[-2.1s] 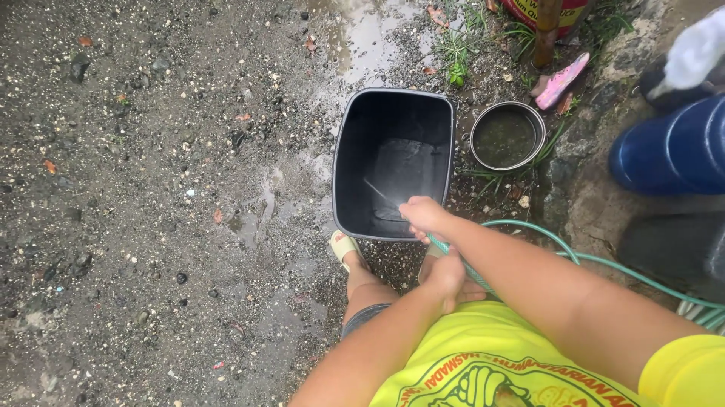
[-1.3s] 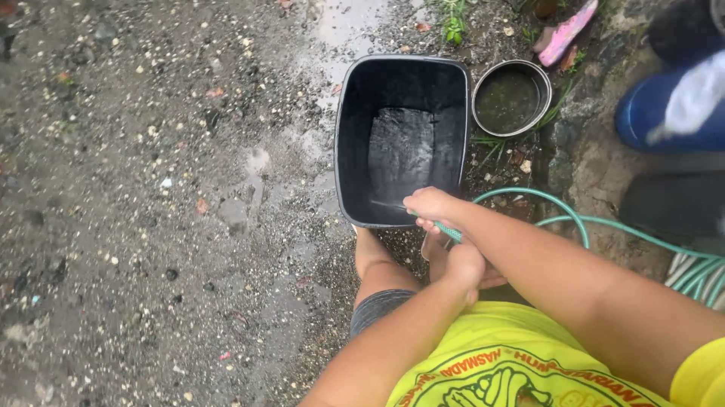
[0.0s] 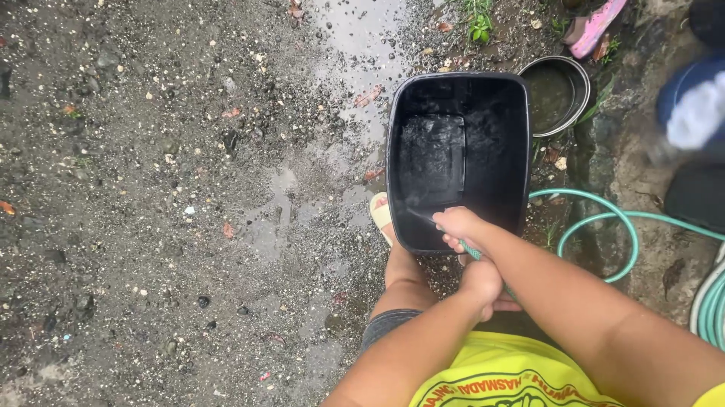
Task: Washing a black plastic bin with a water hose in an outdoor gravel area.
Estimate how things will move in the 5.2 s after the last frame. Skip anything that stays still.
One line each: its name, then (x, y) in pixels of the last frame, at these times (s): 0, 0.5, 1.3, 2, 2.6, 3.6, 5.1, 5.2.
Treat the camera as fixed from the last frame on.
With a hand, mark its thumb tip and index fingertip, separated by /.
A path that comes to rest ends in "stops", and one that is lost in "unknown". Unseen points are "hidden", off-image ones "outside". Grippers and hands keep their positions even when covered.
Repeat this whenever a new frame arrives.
green garden hose: (472, 252) (478, 256) (479, 257) (478, 258) (490, 275) (544, 316) (409, 278) (414, 279)
left hand: (496, 250)/(518, 267) (501, 251)/(493, 260) (493, 253)/(504, 266) (498, 255)/(515, 270) (491, 253)/(522, 284) (286, 215)/(305, 218) (266, 150)/(260, 155) (281, 155)/(274, 159)
right hand: (435, 218)/(439, 227) (443, 222)/(445, 230) (445, 222)/(447, 228) (442, 224)/(444, 232) (464, 232)/(449, 222) (549, 251)/(537, 243) (435, 210)/(436, 214) (441, 207)/(444, 210)

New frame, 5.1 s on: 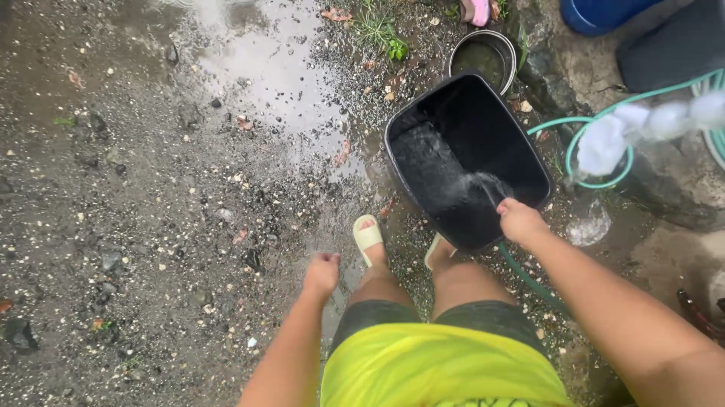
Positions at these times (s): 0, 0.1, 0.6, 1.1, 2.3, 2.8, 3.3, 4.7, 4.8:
black plastic bin: (468, 162) (468, 162) (465, 140) (465, 131) (462, 125) stops
green garden hose: (523, 275) (524, 271) (567, 242) (575, 240) (565, 238) (560, 241) (552, 249) (560, 248) (560, 245)
left hand: (336, 253)/(330, 259) (351, 249)/(344, 254) (414, 168)/(393, 168) (415, 159)/(396, 154) (412, 157)/(396, 152) (411, 155)/(394, 149) (411, 158)/(392, 150) (401, 150)/(384, 148) (403, 151)/(386, 149)
right hand: (503, 207)/(503, 209) (501, 199)/(502, 200) (511, 166)/(516, 171) (485, 161)/(488, 163) (474, 153)/(481, 161) (474, 148)/(478, 154) (477, 149)/(481, 155) (464, 173)/(469, 176) (462, 173)/(468, 177)

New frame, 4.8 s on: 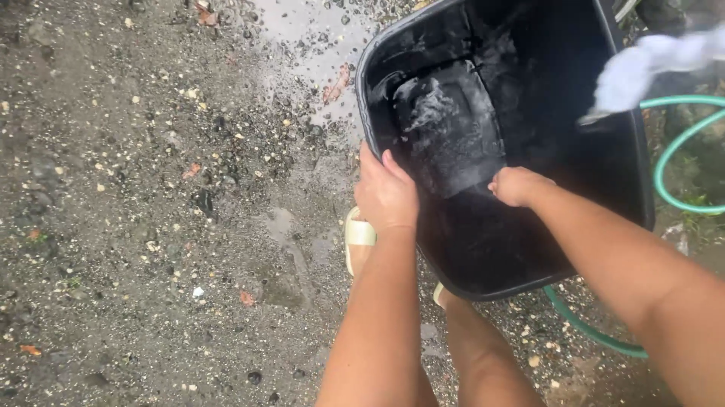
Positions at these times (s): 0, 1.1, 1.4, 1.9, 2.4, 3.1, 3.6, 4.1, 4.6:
black plastic bin: (505, 138) (501, 143) (500, 144) (487, 144) (485, 135) (490, 136) (497, 135) stops
green garden hose: (598, 337) (599, 341) (597, 341) (542, 266) (516, 348) (631, 325) (609, 320) (598, 323) (595, 327)
right hand: (487, 187)/(494, 192) (480, 187)/(488, 192) (471, 194)/(481, 201) (506, 189)/(494, 189) (476, 273)/(470, 241) (508, 228)/(503, 227) (481, 237)/(480, 237) (470, 233)/(470, 233) (462, 232)/(462, 233)

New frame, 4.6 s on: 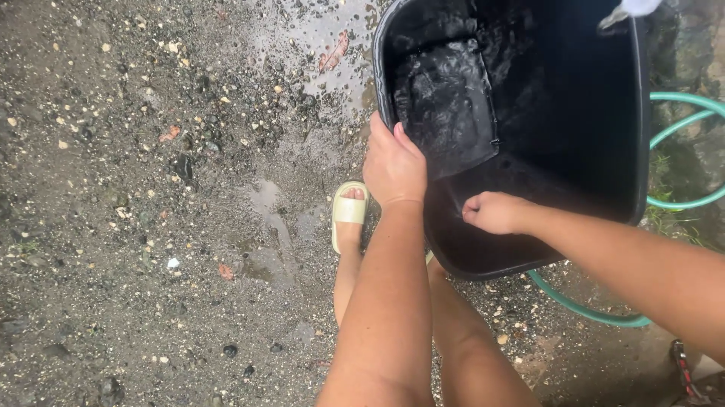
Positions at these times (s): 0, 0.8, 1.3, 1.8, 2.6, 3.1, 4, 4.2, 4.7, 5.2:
black plastic bin: (515, 121) (501, 113) (493, 106) (504, 122) (547, 132) (532, 133) hidden outside outside outside
green garden hose: (595, 315) (596, 317) (596, 315) (609, 332) (613, 337) (589, 274) (544, 328) outside (510, 349) (515, 349)
left hand: (400, 126)/(375, 112) (401, 121)/(375, 107) (400, 119)/(375, 105) (403, 133)/(394, 82) (407, 143)/(397, 89) (408, 143)/(397, 90) (433, 189)/(427, 166) (454, 224)/(446, 211) (435, 229)/(437, 217) (447, 207)/(442, 205)
right hand: (465, 217)/(465, 217) (465, 210)/(461, 216) (459, 208)/(459, 215) (488, 213)/(488, 223) (486, 212)/(482, 222) (489, 193)/(482, 201) (525, 245)/(515, 224) (508, 320)/(495, 294) (502, 356)/(495, 326) (499, 345)/(497, 321)

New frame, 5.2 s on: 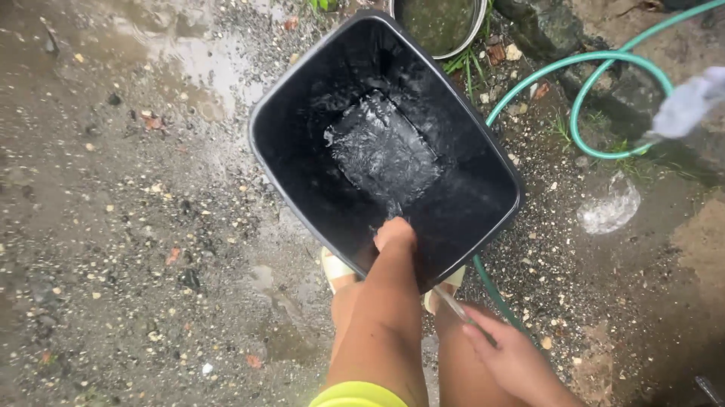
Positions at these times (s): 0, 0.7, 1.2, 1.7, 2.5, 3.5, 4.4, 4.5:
green garden hose: (481, 331) outside (558, 405) outside outside (538, 360) (507, 343) outside
left hand: (403, 227)/(402, 227) (401, 227)/(413, 236) (285, 233)/(282, 243) (298, 242)/(304, 235) (297, 312)/(291, 306) outside/(272, 405) outside/(252, 404) (269, 400)/(262, 392)
right hand: (463, 332)/(462, 311) (459, 321)/(460, 304) (509, 291)/(515, 255) (550, 290)/(540, 258) (512, 369)/(504, 351) (452, 390)/(441, 373) (445, 372)/(442, 351) (441, 365)/(440, 344)

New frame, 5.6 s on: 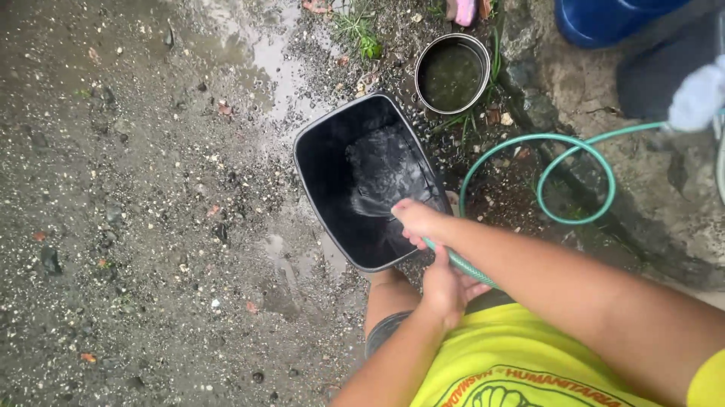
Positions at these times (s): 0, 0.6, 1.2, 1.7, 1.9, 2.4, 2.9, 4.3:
green garden hose: (459, 261) (467, 263) (468, 267) (432, 253) (428, 252) (417, 255) (411, 255) (432, 265)
left hand: (437, 245)/(474, 248) (446, 247)/(480, 247) (446, 247)/(482, 250) (438, 250)/(471, 253) (437, 248)/(467, 254) (443, 251)/(459, 258) (439, 249)/(455, 258) (409, 240)/(441, 256)
right hand: (394, 211)/(394, 210) (394, 215)/(391, 219) (393, 216)/(390, 221) (387, 222)/(386, 226) (384, 221)/(382, 225) (374, 226)/(377, 225) (366, 227)/(369, 226) (374, 214)/(365, 205)

